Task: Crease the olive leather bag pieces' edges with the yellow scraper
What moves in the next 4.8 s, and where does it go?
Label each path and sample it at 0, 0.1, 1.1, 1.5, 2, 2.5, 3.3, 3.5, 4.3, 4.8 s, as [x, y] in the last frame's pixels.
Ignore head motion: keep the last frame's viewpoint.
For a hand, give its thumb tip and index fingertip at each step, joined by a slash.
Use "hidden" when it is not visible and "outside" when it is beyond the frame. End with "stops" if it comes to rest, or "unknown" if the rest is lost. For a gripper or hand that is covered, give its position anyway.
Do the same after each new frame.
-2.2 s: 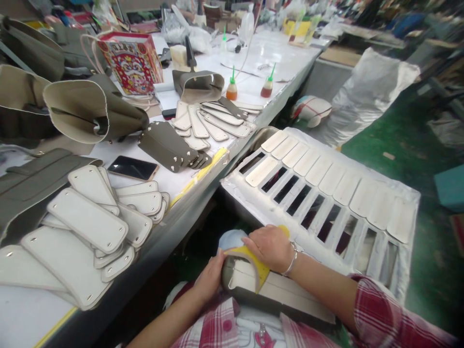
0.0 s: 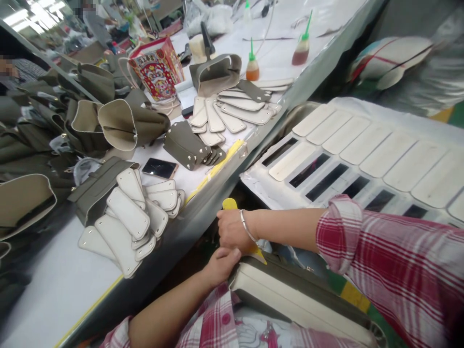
yellow scraper: [239, 232] [240, 232] [283, 275] [281, 263] [269, 248] [278, 250] [286, 290] [289, 291] outside [295, 344]
olive leather bag with cream base: [301, 300] [304, 299] [316, 321] [311, 320] [299, 317] [309, 315] [302, 326] [295, 324] [271, 316] [301, 319]
left hand: [239, 248]/[244, 263] [241, 248]/[241, 264] [262, 293]/[264, 253] [231, 256]/[248, 252] [262, 263]/[270, 257] [278, 264]/[278, 254] [272, 290]/[263, 260] [258, 247]/[264, 255] [229, 277]/[247, 264] [241, 272]/[254, 259]
right hand: [230, 251]/[234, 246] [231, 251]/[235, 246] [254, 261]/[264, 260] [251, 243]/[269, 245] [238, 241]/[255, 235] [246, 243]/[261, 239] [259, 267]/[266, 263] [257, 263]/[278, 269] outside/[278, 333] [287, 329]/[280, 310]

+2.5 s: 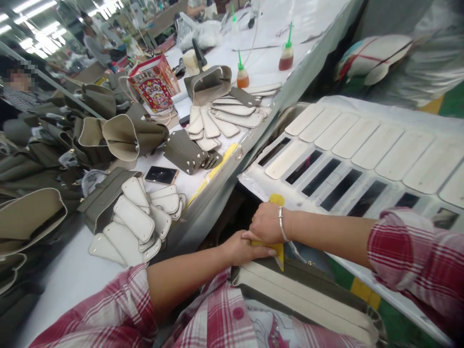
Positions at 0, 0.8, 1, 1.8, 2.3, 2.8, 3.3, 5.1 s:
yellow scraper: [274, 242] [284, 278] [285, 278] outside [292, 324] outside [245, 334] [226, 298]
olive leather bag with cream base: [304, 298] [299, 310] [292, 306] [269, 300] [297, 302] [295, 314] [293, 313] [293, 302]
left hand: [274, 254]/[275, 246] [270, 279]/[262, 253] [254, 239]/[261, 248] [229, 268]/[245, 256] [240, 264]/[253, 252] [227, 259]/[243, 249] [217, 252]/[243, 253] [240, 254]/[248, 243]
right hand: [244, 237]/[259, 233] [257, 258]/[264, 256] [255, 255]/[276, 260] [285, 334]/[276, 316] [283, 310]/[278, 296] outside/[275, 330] [238, 308]/[241, 302] [220, 292]/[219, 313]

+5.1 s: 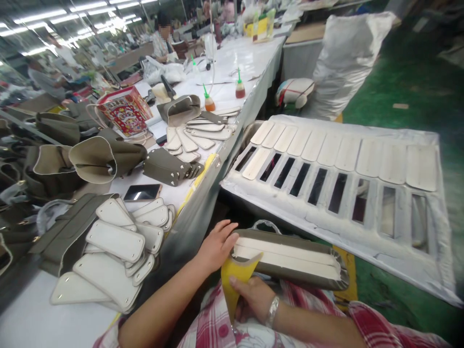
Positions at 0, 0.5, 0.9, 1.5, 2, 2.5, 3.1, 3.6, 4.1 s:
yellow scraper: [233, 282] [239, 279] [245, 274] [230, 287] [233, 290] [239, 307] [240, 302] [240, 306] hidden
olive leather bag with cream base: [288, 259] [291, 259] [297, 263] [291, 271] [289, 268] [294, 271] [295, 268] [299, 275] [299, 272]
left hand: [239, 235]/[243, 227] [253, 226]/[254, 237] [268, 231]/[256, 235] [238, 224]/[252, 233] [225, 222]/[248, 232] [241, 231]/[257, 238] [239, 227]/[257, 237] [253, 244]/[264, 243] [260, 245]/[256, 248]
right hand: [228, 277]/[230, 301] [233, 272]/[234, 289] [234, 267]/[236, 281] [225, 279]/[224, 297] [226, 291]/[225, 312] [232, 303]/[229, 324] [232, 297]/[230, 319] [233, 298]/[231, 320] unknown

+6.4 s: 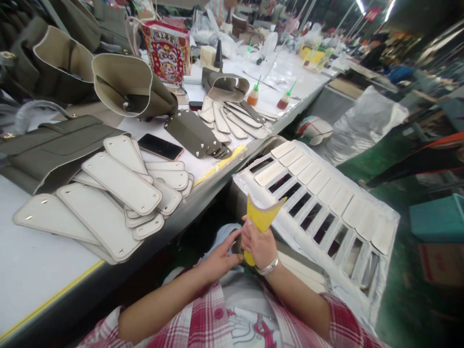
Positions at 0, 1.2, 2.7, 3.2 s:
yellow scraper: [257, 222] [273, 247] [273, 250] [278, 254]
left hand: [243, 259]/[243, 230] [246, 256]/[252, 230] [249, 255]/[255, 226] [252, 257]/[256, 228]
right hand: [249, 220]/[247, 221] [272, 254]/[274, 259] [271, 256]/[268, 259] [276, 257]/[280, 262]

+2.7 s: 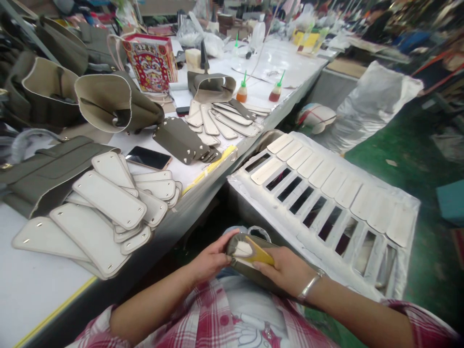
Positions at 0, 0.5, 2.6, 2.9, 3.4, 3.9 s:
yellow scraper: [260, 255] [264, 259] hidden [247, 246] [261, 230] hidden
olive leather bag with cream base: [270, 271] [278, 277] [279, 277] [285, 284] [281, 276] [281, 272]
left hand: [233, 263]/[241, 230] [236, 264]/[242, 232] [228, 270]/[232, 235] [227, 277]/[230, 238] [227, 260]/[232, 237] [229, 251]/[232, 233]
right hand: [256, 262]/[256, 265] [261, 263]/[267, 267] unknown

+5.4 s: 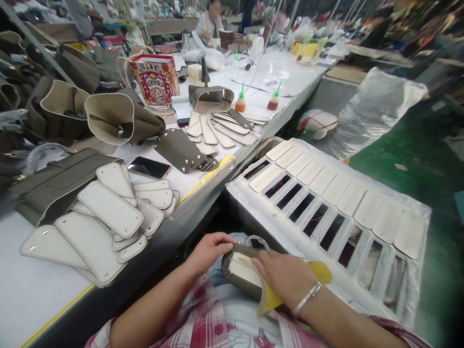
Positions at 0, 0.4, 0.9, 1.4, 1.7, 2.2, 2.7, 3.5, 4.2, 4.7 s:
yellow scraper: [286, 285] [284, 288] [285, 284] [294, 287] [292, 282] [288, 281] [294, 283] [283, 285] [283, 289] [292, 274]
olive leather bag with cream base: [261, 276] [261, 279] [255, 275] [263, 279] [265, 279] [279, 283] [273, 279] [285, 287] [278, 290] [268, 280]
left hand: [232, 246]/[237, 244] [234, 253]/[238, 245] [231, 258]/[229, 255] [235, 261]/[231, 257] [237, 258]/[233, 256] [235, 255]/[232, 259] [236, 258]/[232, 257] [239, 247]/[227, 256] [239, 252]/[226, 251] [237, 249]/[226, 249]

